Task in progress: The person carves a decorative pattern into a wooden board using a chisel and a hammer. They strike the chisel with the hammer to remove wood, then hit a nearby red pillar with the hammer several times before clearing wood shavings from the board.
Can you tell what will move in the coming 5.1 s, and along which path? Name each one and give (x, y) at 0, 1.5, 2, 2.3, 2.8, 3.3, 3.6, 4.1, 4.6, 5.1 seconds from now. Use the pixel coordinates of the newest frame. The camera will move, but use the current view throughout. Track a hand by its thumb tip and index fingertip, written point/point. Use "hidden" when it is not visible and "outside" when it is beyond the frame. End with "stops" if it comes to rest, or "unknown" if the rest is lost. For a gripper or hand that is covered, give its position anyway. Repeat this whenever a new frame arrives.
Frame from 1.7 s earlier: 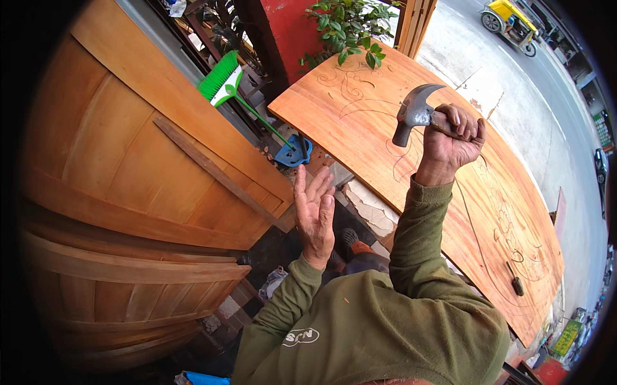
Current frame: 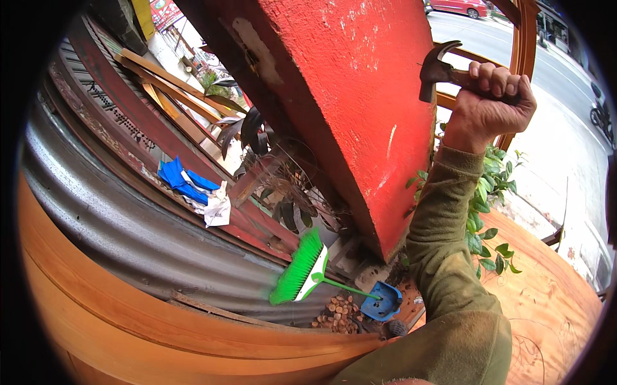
claw hammer with wooden handle: (455, 75) (382, 279) (387, 277) (415, 229) (418, 93) (402, 86) (399, 83) (426, 71) (404, 29) (424, 56)
left hand: outside (343, 321)/(324, 311) (346, 308)/(335, 304) (311, 323)/(268, 298) (206, 379)/(161, 376) (216, 381)/(158, 383) (212, 382)/outside (211, 378)/(158, 379) stops
right hand: (527, 78)/(512, 90) (438, 197)/(440, 230) (451, 208)/(450, 240) (498, 193)/(486, 224) (470, 57)/(462, 76) (459, 63)/(448, 75) (456, 61)/(444, 75) (498, 54)/(481, 67) (469, 22)/(455, 34) (472, 58)/(468, 70)

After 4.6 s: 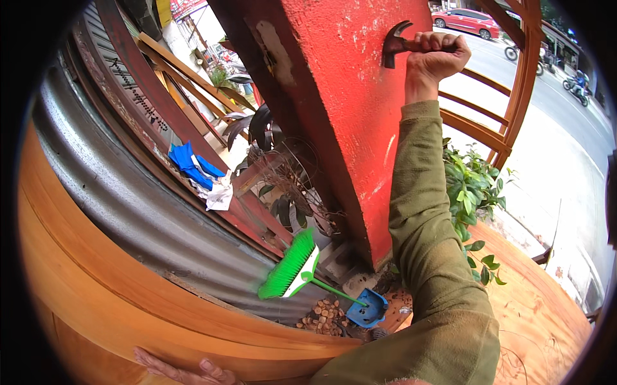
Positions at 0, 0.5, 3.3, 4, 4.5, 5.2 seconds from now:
claw hammer with wooden handle: (407, 45) (423, 72) hidden (417, 266) outside outside
left hand: (200, 361)/(143, 354) (198, 359)/(146, 351) outside/(148, 374) outside/(146, 369) outside outside
right hand: (467, 43)/(453, 53) (468, 76)/(463, 87) (524, 56)/(490, 39) (473, 227)/(478, 250) (440, 371)/(441, 379) outside

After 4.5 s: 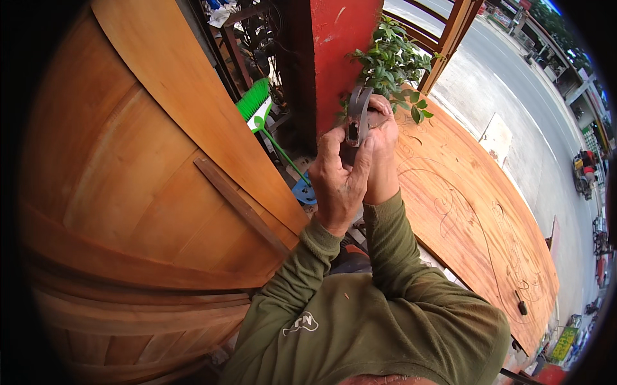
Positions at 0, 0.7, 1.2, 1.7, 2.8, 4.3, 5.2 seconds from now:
claw hammer with wooden handle: (363, 118) (448, 191) (450, 209) (438, 217) (410, 157) hidden (399, 44)
left hand: (370, 144)/(348, 124) (449, 206)/(452, 187) (452, 222)/(469, 209) (442, 225)/(445, 203) (389, 156)/(367, 130) (225, 81)/(180, 64) (246, 77)/(226, 52)
right hand: (386, 99)/(389, 107) (412, 190)/(421, 168) (422, 211)/(428, 201) (421, 225)/(426, 212) (473, 165)/(457, 149) unknown

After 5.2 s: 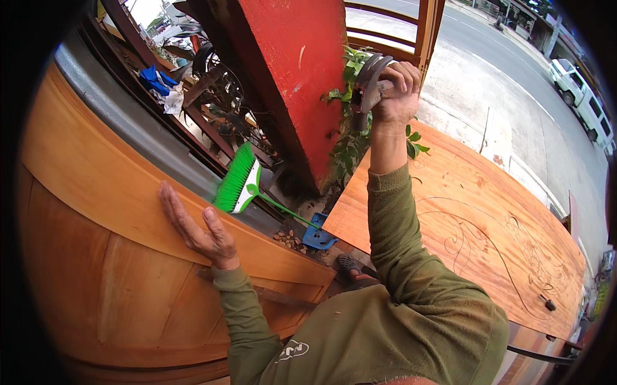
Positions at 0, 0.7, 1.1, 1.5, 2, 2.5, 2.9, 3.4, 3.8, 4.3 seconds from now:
claw hammer with wooden handle: (374, 90) (446, 253) (498, 273) (507, 273) (504, 275) (498, 305) (509, 320) (530, 330) (533, 345) (542, 343)
left hand: (209, 207)/(177, 183) (453, 277)/(453, 262) (493, 281)/(499, 267) (499, 281)/(510, 268) (503, 282)/(507, 268) (501, 289)/(500, 293) (500, 276)/(497, 270) (497, 270)/(493, 261) (494, 272)/(491, 262) (545, 310)/(555, 301)
right hand: (418, 71)/(421, 90) (435, 248)/(440, 228) (484, 275)/(494, 265) (506, 283)/(515, 276) (509, 290)/(519, 286) (493, 313)/(494, 301) (503, 324)/(510, 313) (523, 333)/(539, 324) (530, 342)/(537, 336) (541, 339)/(547, 336)

